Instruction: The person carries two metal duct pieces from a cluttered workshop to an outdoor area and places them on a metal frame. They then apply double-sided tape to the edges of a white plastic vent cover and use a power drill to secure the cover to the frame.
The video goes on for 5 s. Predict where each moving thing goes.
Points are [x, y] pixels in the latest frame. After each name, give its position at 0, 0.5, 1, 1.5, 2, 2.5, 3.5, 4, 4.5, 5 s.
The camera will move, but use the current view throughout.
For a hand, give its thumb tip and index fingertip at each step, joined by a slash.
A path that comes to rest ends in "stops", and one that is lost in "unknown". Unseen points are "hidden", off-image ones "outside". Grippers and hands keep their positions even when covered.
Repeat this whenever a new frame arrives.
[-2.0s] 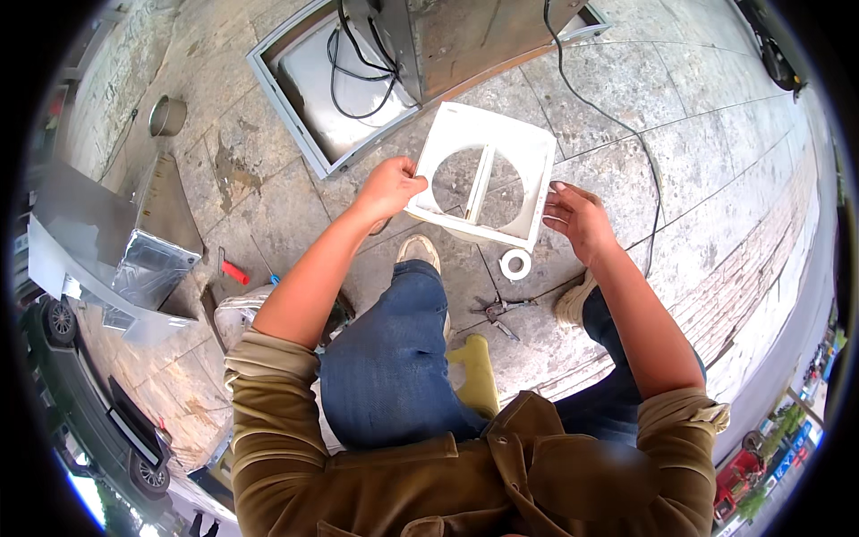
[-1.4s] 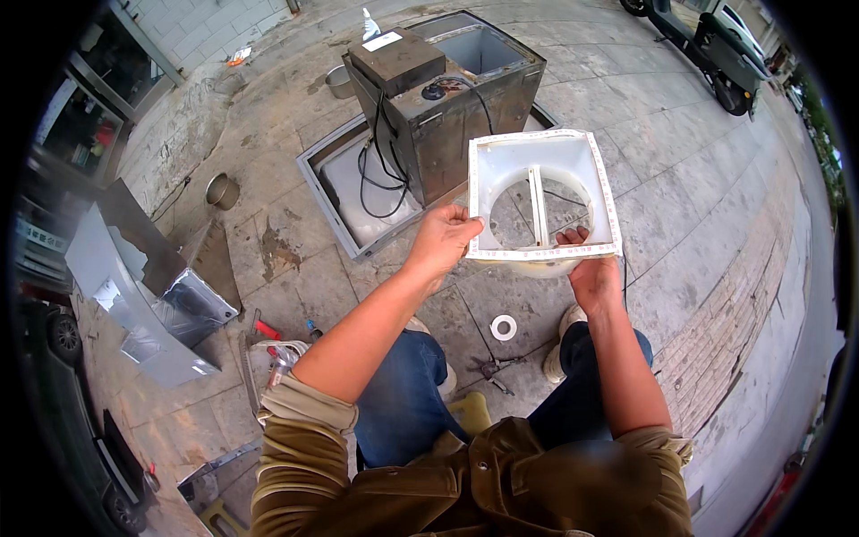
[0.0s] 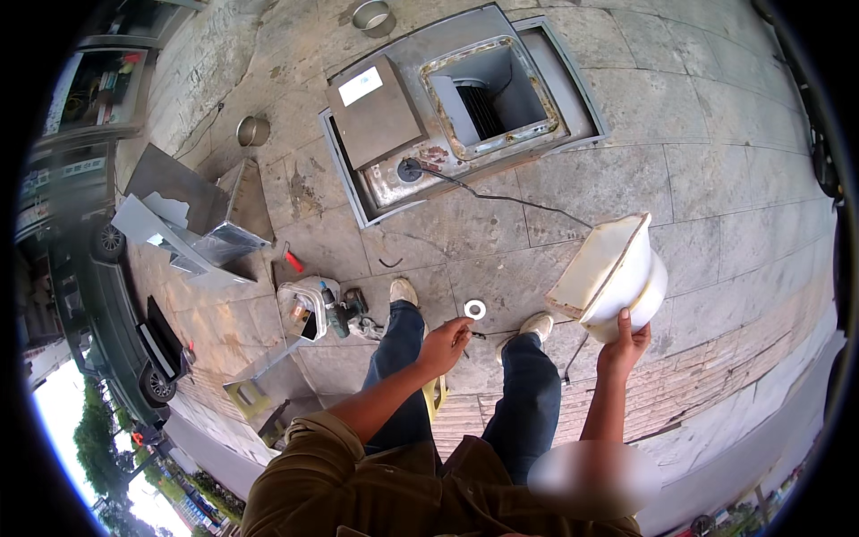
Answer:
white plastic vent cover: [611, 279] [581, 146] [487, 74] [488, 81] [464, 70] [486, 92] [488, 91] [492, 92] [493, 90] [498, 87]
left hand: [467, 335]/[468, 321] [468, 318]/[471, 299] [380, 244]/[385, 231] [398, 245]/[402, 234] [400, 223]/[402, 210] [439, 122]/[429, 114] [443, 125]/[440, 118] [450, 123]/[440, 113] [453, 118]/[443, 115] [470, 125]/[459, 121]
right hand: [625, 308]/[632, 301] [578, 207]/[590, 189] [467, 132]/[465, 107] [464, 136]/[456, 110] [464, 127]/[452, 91] [543, 106]/[544, 94] [546, 106]/[549, 86] [550, 106]/[549, 88] [551, 100]/[549, 91] [555, 95]/[553, 92]

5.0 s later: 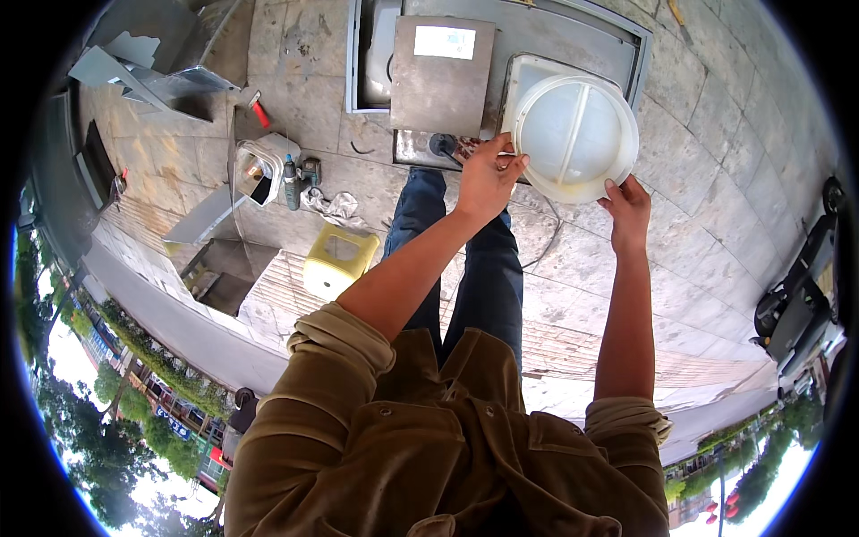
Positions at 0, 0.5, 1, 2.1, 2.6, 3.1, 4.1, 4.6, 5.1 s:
white plastic vent cover: [572, 133] [581, 142] [661, 193] hidden [690, 265] [680, 259] [658, 249] [652, 243] [595, 192]
left hand: [526, 158]/[517, 137] [536, 184]/[526, 157] [626, 290]/[623, 242] [605, 198]/[614, 163] [615, 260]/[624, 225] [601, 266]/[611, 233] [584, 251]/[582, 228] [574, 238]/[577, 223] [506, 202]/[518, 189]
right hand: [608, 180]/[609, 166] [625, 195]/[628, 175] [697, 233]/[699, 211] unknown

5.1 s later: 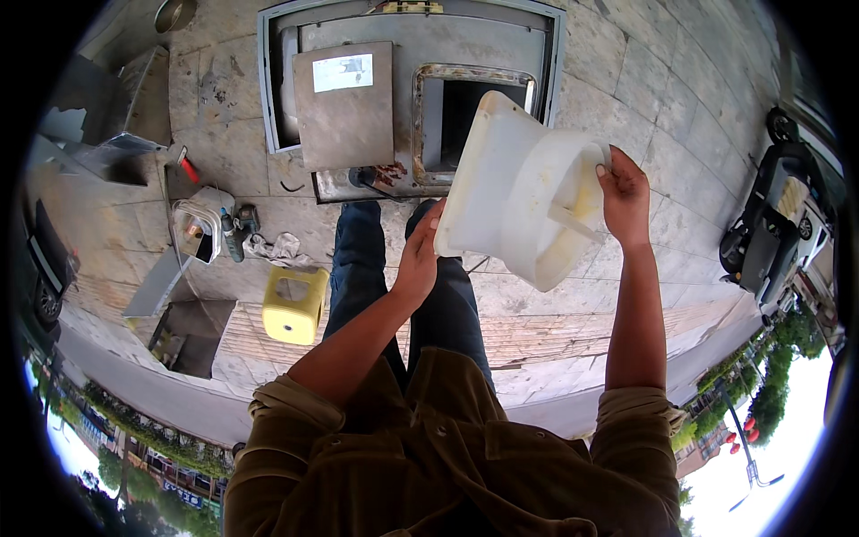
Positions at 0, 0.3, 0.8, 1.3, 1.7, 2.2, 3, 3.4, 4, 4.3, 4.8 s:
white plastic vent cover: [523, 192] [497, 163] [485, 137] [483, 135] [481, 137] [482, 135] [485, 151] [480, 146] [479, 141] stops
left hand: [435, 222]/[445, 205] [412, 223]/[424, 212] [409, 220]/[420, 209] [405, 219]/[419, 208] [391, 192]/[401, 179] [427, 162]/[417, 138] [405, 141]/[404, 111] [464, 93]/[481, 75] [451, 88]/[462, 70] [457, 87]/[472, 70] [459, 87]/[474, 69]
right hand: [598, 169]/[594, 147] [568, 131]/[554, 105] [549, 102]/[533, 79] [540, 98]/[527, 76] [538, 101]/[540, 71] [535, 162]/[543, 142] [517, 226]/[534, 197] [458, 218]/[455, 204] [463, 209]/[462, 200] [465, 207]/[462, 195] [469, 204]/[465, 194]

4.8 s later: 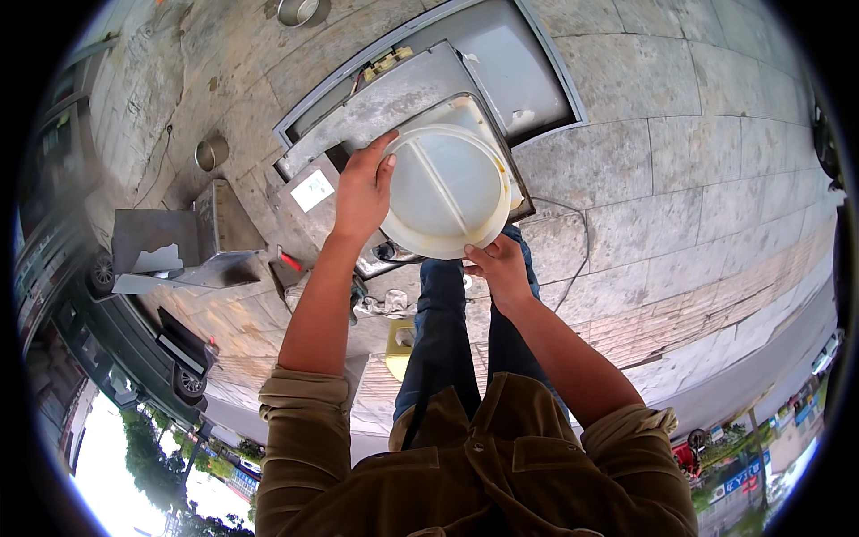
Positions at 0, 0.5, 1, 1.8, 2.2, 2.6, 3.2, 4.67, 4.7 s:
left hand: [391, 158]/[394, 133] [395, 165]/[396, 139] [404, 181]/[402, 151] [404, 164]/[400, 135] [401, 161]/[398, 131] [400, 154]/[398, 129] [392, 150]/[392, 126] [386, 146]/[378, 120] [386, 145]/[379, 120]
right hand: [468, 248]/[467, 237] [473, 248]/[472, 239] [487, 258]/[485, 249] [488, 246]/[487, 238] [486, 244]/[487, 237] [480, 238]/[479, 234] [469, 237]/[462, 233] [450, 237]/[448, 239] [450, 236]/[448, 238]

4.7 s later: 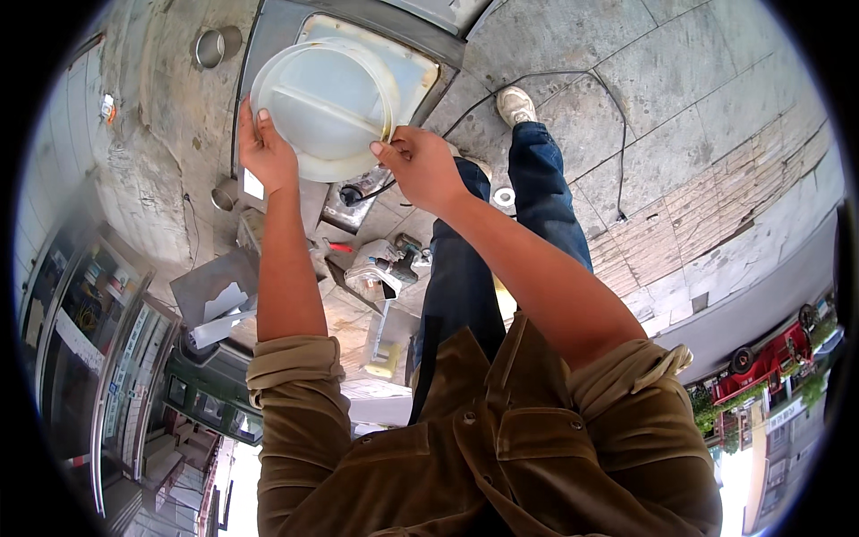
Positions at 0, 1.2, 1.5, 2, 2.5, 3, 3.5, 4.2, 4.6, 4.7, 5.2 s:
white plastic vent cover: [333, 105] [343, 105] [339, 103] [318, 116] [320, 135] [320, 135] [320, 135] hidden hidden hidden hidden
cordless power drill: [399, 263] [399, 263] [399, 263] [399, 263] [399, 263] [392, 259] [370, 280] [340, 219] [351, 220] stops
left hand: [263, 112]/[251, 97] [283, 116]/[265, 95] [287, 113]/[267, 92] [262, 150]/[228, 146] [393, 303]/[383, 299] [397, 262]/[383, 265] [352, 280]/[353, 282] [313, 220]/[316, 218] [318, 194]/[322, 194] stops
right hand: [375, 151]/[386, 153] [400, 150]/[411, 163] [400, 143]/[418, 154] [414, 102]/[441, 104] [391, 285]/[399, 273] [386, 265]/[388, 259] [387, 275]/[362, 265] [333, 233]/[326, 217] [343, 242]/[343, 231] stops

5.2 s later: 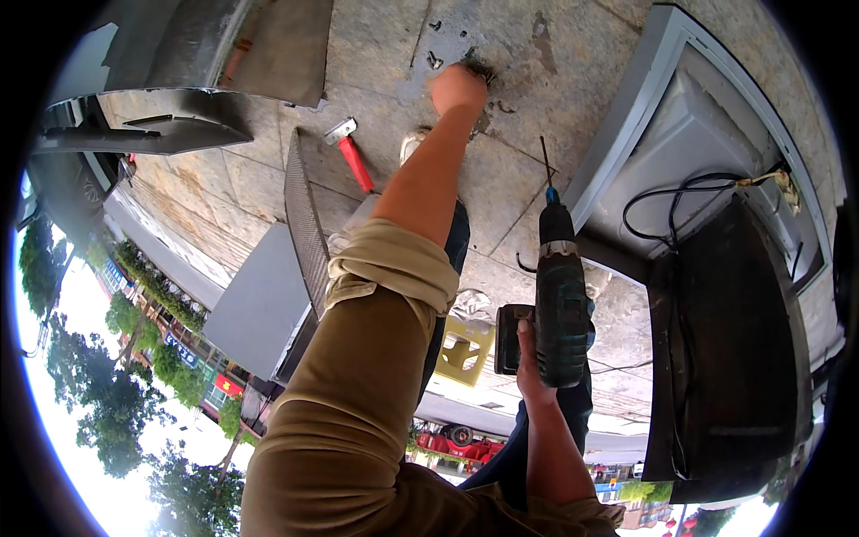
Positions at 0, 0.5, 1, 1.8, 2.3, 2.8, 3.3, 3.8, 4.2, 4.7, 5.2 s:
handful of small screws: [478, 72] [463, 49] [403, 57] [385, 55] [480, 78] [432, 67] [442, 85] [445, 83] [447, 82] [484, 89] [467, 95]
left hand: [478, 77]/[469, 79] [463, 56]/[455, 49] [409, 34]/[415, 42] [369, 35]/[378, 44] [481, 87]/[479, 77] [449, 71]/[446, 73] [449, 72]/[454, 76] [492, 71]/[479, 68] [460, 70]/[468, 68] [497, 94]/[489, 87] [475, 104]/[476, 106]

